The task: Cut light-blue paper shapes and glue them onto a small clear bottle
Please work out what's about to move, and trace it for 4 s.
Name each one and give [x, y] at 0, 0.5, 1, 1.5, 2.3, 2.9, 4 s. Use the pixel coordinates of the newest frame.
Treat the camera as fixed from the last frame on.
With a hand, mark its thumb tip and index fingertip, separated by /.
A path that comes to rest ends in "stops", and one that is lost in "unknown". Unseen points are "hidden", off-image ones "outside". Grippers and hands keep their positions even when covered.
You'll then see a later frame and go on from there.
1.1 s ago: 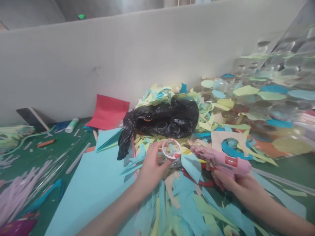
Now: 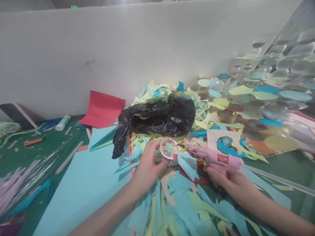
small clear bottle: [166, 150] [166, 150] [166, 149] [175, 156] stops
left hand: [169, 156]/[167, 143] [170, 155]/[168, 143] [169, 154]/[166, 142] [173, 163]/[177, 146] [175, 165]/[178, 147] [173, 162]/[176, 146] [176, 164]/[178, 147]
right hand: [203, 168]/[195, 170] [203, 169]/[199, 175] [203, 167]/[214, 186] [207, 166]/[220, 187] [206, 166]/[219, 186] [206, 165]/[220, 185] [205, 171]/[219, 188]

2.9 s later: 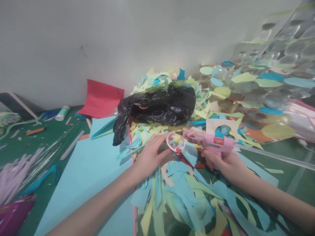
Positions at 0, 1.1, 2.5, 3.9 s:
small clear bottle: [174, 143] [175, 142] [169, 138] [166, 135]
pink hot glue gun: [213, 142] [214, 148] [212, 146] [212, 144]
left hand: [171, 148]/[174, 134] [173, 150]/[176, 135] [170, 144]/[170, 130] [168, 141]/[167, 129]

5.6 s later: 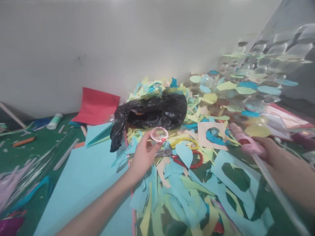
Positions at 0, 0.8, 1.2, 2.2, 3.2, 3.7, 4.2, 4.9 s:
small clear bottle: [158, 137] [159, 136] [158, 137] [172, 160] [168, 167] [168, 166] [165, 168] [164, 169]
light-blue paper cutout: [184, 154] [184, 154] [184, 154] [191, 150] [176, 160] stops
pink hot glue gun: [247, 143] [245, 148] [254, 156] stops
left hand: [161, 141]/[158, 132] [161, 140]/[157, 132] [161, 142]/[157, 133] [173, 168]/[171, 155] [176, 172]/[173, 157] [176, 171]/[173, 157] [175, 171]/[172, 156] [172, 170]/[173, 158]
right hand: [241, 143]/[232, 138] [249, 158]/[252, 154] unknown

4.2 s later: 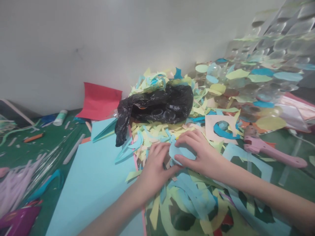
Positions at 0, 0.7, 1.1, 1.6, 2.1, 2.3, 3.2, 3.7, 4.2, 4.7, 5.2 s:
small clear bottle: [170, 161] [170, 163] [169, 163] [169, 163] [166, 159] [165, 159] [164, 158] stops
light-blue paper cutout: [181, 153] [181, 154] [181, 154] [180, 155] [177, 149] [176, 149] [175, 148] [175, 149] [176, 149] [175, 149] [173, 150]
left hand: [181, 165]/[177, 150] [178, 164]/[178, 151] [176, 164]/[178, 152] [176, 164]/[178, 154] [173, 158]/[173, 145] [173, 158]/[173, 145] [172, 156]/[171, 144] [172, 156]/[172, 144] [171, 156]/[173, 144] [172, 157]/[168, 145] [173, 158]/[166, 148]
right hand: [176, 155]/[177, 149] [176, 160]/[176, 151] [176, 161]/[175, 152] [176, 162]/[173, 155] [190, 142]/[184, 143] [188, 144]/[184, 143] [185, 150]/[184, 144] [185, 149]/[180, 143] [185, 151]/[180, 144] [183, 157]/[183, 149] [181, 157]/[185, 154]

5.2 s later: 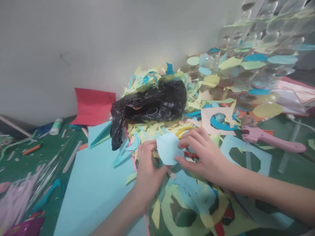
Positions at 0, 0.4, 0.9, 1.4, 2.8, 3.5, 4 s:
small clear bottle: [159, 158] [160, 158] [167, 160] [165, 153] [176, 181] [173, 181] [176, 173]
light-blue paper cutout: [169, 149] [171, 149] [176, 152] [173, 147] [185, 186] [184, 184] [184, 180]
left hand: [170, 157]/[162, 148] [169, 158]/[163, 146] [169, 162]/[171, 147] [169, 156]/[164, 143] [177, 187]/[176, 174] [174, 168]/[169, 150] [180, 179]/[174, 165]
right hand: [177, 155]/[181, 152] [178, 156]/[177, 146] [176, 186]/[168, 141] [195, 152]/[189, 116] [194, 133]/[184, 129] [178, 168]/[171, 148] [178, 162]/[175, 152]

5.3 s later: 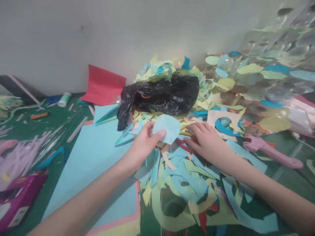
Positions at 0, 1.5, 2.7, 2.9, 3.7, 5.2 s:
light-blue paper cutout: [167, 128] [157, 124] [160, 126] [160, 126] [162, 129] [160, 131]
red and yellow scissors: [184, 136] [195, 143] [199, 141] stops
left hand: [166, 129]/[165, 126] [157, 127]/[151, 123] [161, 129]/[154, 126] [162, 128]/[157, 126] [162, 128]/[157, 124] [161, 128]/[158, 122]
right hand: [184, 137]/[185, 133] [186, 152]/[195, 147] [188, 147]/[201, 146] [191, 151]/[202, 145] [191, 151]/[202, 144] [189, 149]/[205, 146]

